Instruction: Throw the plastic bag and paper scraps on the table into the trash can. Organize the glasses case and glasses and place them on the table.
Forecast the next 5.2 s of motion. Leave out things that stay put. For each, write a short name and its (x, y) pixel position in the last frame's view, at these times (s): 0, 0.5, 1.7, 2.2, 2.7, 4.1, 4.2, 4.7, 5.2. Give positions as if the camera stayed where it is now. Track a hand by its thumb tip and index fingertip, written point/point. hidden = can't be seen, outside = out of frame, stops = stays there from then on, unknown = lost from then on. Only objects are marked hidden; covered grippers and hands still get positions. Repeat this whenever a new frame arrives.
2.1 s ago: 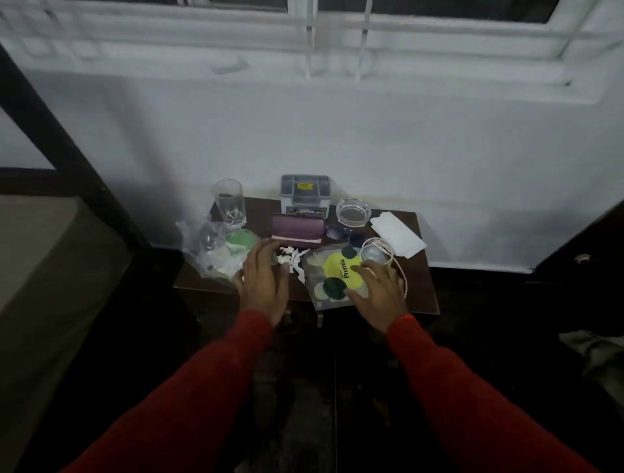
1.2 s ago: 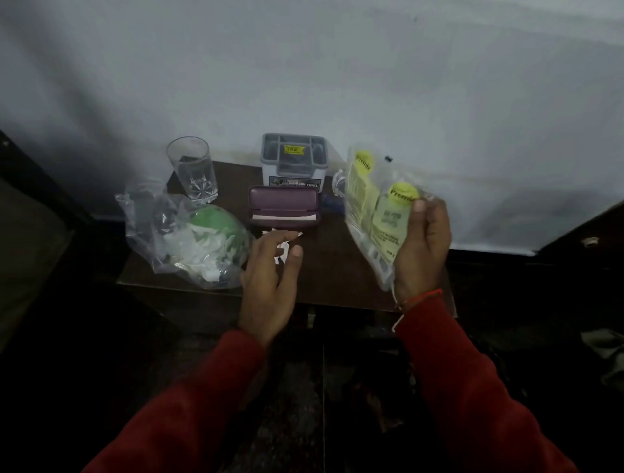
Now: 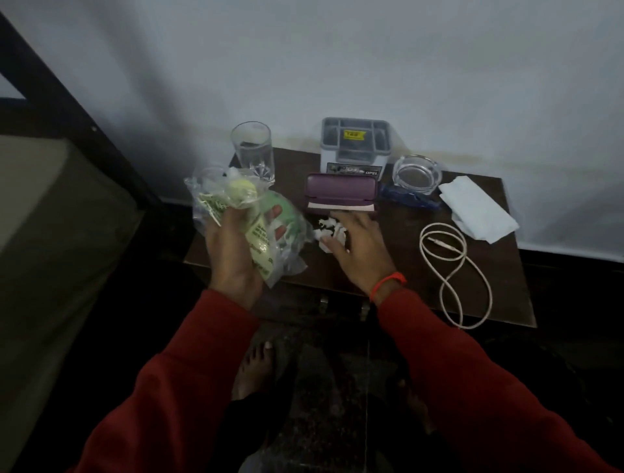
plastic bag with yellow labels: (250, 224) (270, 220) (245, 217) (163, 201) (169, 198) (509, 394) (516, 404) (532, 433) hidden
white paper scraps: (331, 233) (356, 224) (275, 207) (206, 215) (215, 218) hidden hidden hidden hidden
clear plastic bag with green and white contents: (283, 216) (283, 216) (283, 216) (235, 226) (317, 207) hidden hidden hidden hidden
left hand: (251, 207)/(251, 195) (273, 207)/(280, 200) (270, 205)/(271, 200) (195, 198)/(184, 192) (194, 198)/(161, 191) (517, 382)/(507, 373) (525, 377)/(519, 386) (460, 262)/(472, 269) (336, 216)/(363, 224)
right hand: (327, 237)/(332, 216) (353, 220)/(346, 212) (282, 216)/(280, 203) (257, 274)/(265, 216) (380, 212)/(376, 188) (498, 411)/(519, 390) (511, 405)/(522, 386) (550, 291)/(540, 278) (441, 246)/(448, 228)

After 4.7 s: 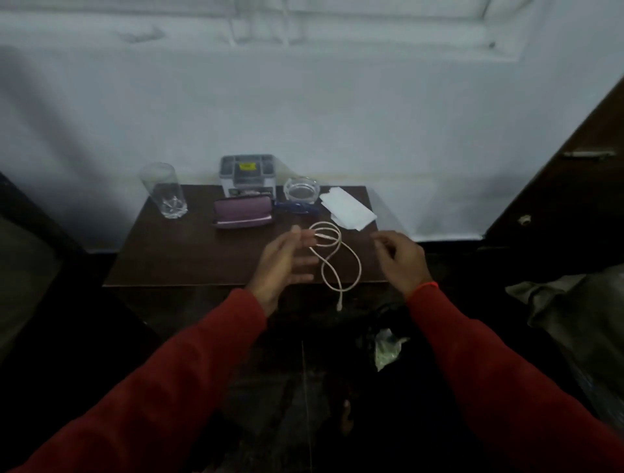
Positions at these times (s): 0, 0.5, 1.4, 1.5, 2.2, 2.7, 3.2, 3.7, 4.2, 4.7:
purple glasses case: (243, 212) (243, 212) (222, 234) (216, 240) (217, 237) (218, 231) (222, 228) (234, 229) (253, 223) (253, 217)
blue glasses: (296, 208) (296, 208) (296, 208) (296, 208) (293, 212) (233, 222) (226, 229) hidden hidden hidden
left hand: (299, 228)/(315, 235) (222, 217)/(246, 222) (194, 221)/(178, 234) (190, 225)/(192, 230) (187, 231)/(191, 225) (194, 226)/(198, 217) (196, 225)/(199, 213) (231, 235)/(209, 217) (210, 218)/(188, 222) (200, 222)/(208, 228)
right hand: (379, 246)/(373, 239) (313, 232)/(317, 220) (256, 227)/(249, 228) (248, 230)/(243, 230) (298, 221)/(295, 210) (233, 211)/(243, 206) (245, 196)/(254, 202) (221, 217)/(224, 213) (246, 216)/(264, 211) (266, 213)/(266, 209)

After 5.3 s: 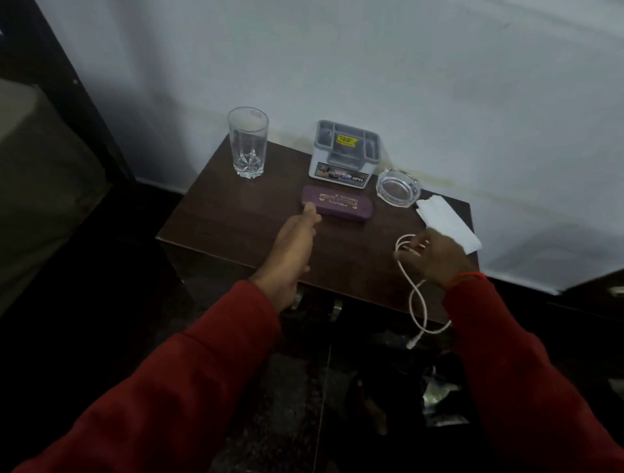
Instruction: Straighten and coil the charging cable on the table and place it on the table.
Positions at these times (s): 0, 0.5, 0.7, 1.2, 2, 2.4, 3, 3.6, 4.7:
white charging cable: (416, 283) (417, 274) (406, 238) (416, 185) (418, 190) (595, 213) hidden hidden hidden
left hand: (308, 202)/(324, 214) (312, 204)/(326, 216) (327, 203)/(334, 212) (345, 206)/(344, 201) (339, 234)/(356, 222) (329, 217)/(329, 231) unknown
right hand: (395, 256)/(410, 251) (405, 257)/(408, 256) (414, 215)/(413, 214) (431, 167)/(429, 166) (444, 146)/(443, 149) (576, 173)/(580, 174) (593, 238)/outside unknown

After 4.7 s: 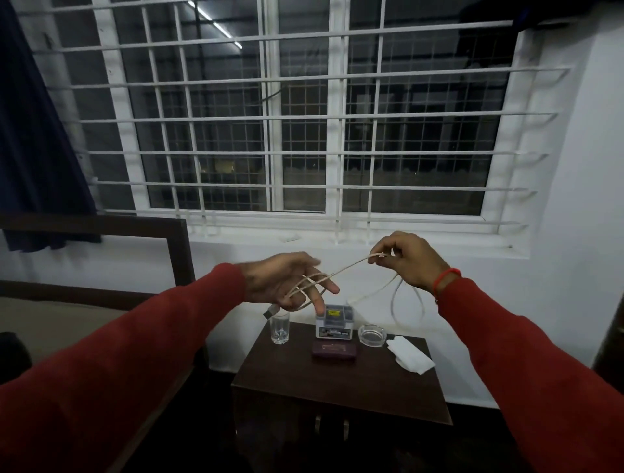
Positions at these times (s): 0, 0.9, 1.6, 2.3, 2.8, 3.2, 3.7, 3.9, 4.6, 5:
white charging cable: (351, 266) (339, 242) (317, 279) (331, 272) (323, 256) (342, 276) (349, 262) (328, 245) (342, 245) (341, 280)
left hand: (323, 267)/(333, 295) (264, 172)/(273, 158) (240, 216)/(239, 190) (333, 251)/(345, 236) (328, 224)/(321, 204) (350, 246)/(357, 296) (351, 222)/(375, 234) (339, 221)/(343, 210) (344, 208)/(369, 217) (352, 255)/(359, 290)
right hand: (377, 260)/(370, 259) (387, 298)/(379, 313) (406, 346)/(400, 362) (344, 280)/(361, 246) (327, 272)/(318, 280) (348, 262)/(353, 258) (352, 258)/(342, 272) (327, 284)/(321, 286) (354, 266)/(344, 269) (353, 266)/(358, 265)

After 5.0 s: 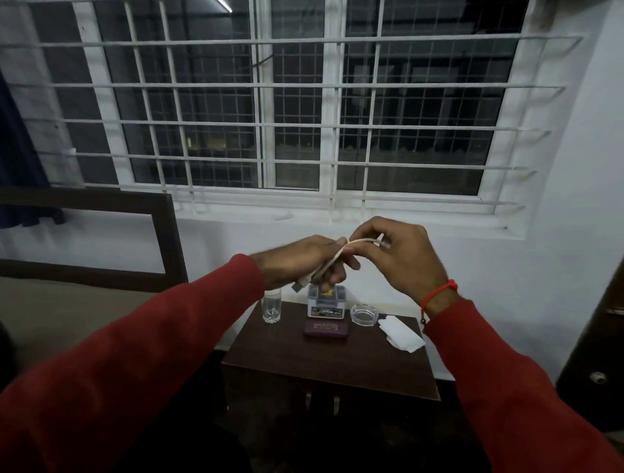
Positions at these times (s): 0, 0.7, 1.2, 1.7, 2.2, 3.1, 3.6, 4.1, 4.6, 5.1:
white charging cable: (334, 257) (337, 286) (339, 326) (337, 328) (333, 330) (321, 327) (320, 326) (324, 327) (335, 332) (337, 335)
left hand: (346, 231)/(353, 269) (337, 255)/(334, 277) (331, 334)/(338, 322) (326, 328)/(331, 331) (333, 326)/(328, 332) (312, 331)/(318, 315) (312, 328)/(318, 314) (318, 329)/(322, 315) (333, 333)/(334, 319) (329, 338)/(335, 321)
right hand: (348, 242)/(353, 241) (341, 277)/(335, 268) (345, 323)/(339, 316) (345, 324)/(341, 317) (339, 332)/(337, 323) (331, 327)/(327, 326) (343, 330)/(327, 320) (332, 329)/(327, 324) (341, 338)/(339, 320) (344, 340)/(335, 328)

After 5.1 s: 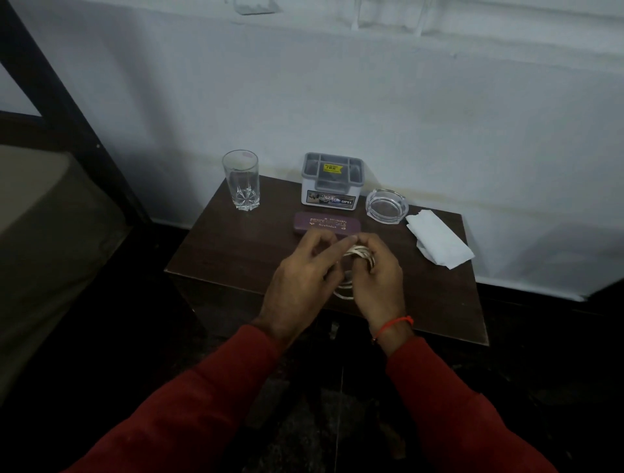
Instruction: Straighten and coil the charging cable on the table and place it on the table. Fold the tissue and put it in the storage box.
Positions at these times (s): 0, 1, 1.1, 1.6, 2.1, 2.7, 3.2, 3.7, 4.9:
white charging cable: (353, 267) (339, 255) (343, 258) (297, 224) (283, 196) stops
white tissue: (440, 239) (440, 239) (440, 239) (440, 239) (440, 239) (440, 239) (440, 239) (436, 236) (289, 224)
left hand: (336, 261)/(349, 233) (328, 249)/(331, 228) (330, 252)/(334, 236) (284, 225)/(280, 225) (282, 201)/(288, 202) (277, 209)/(285, 211) (281, 195)/(265, 165) (349, 260)/(352, 250) (299, 218)/(305, 215)
right hand: (359, 263)/(347, 241) (343, 255)/(341, 240) (348, 254)/(348, 239) (364, 236)/(356, 237) (372, 236)/(361, 235) (376, 237)/(367, 235) (386, 240)/(383, 230) (451, 243)/(459, 233) (323, 205)/(309, 210)

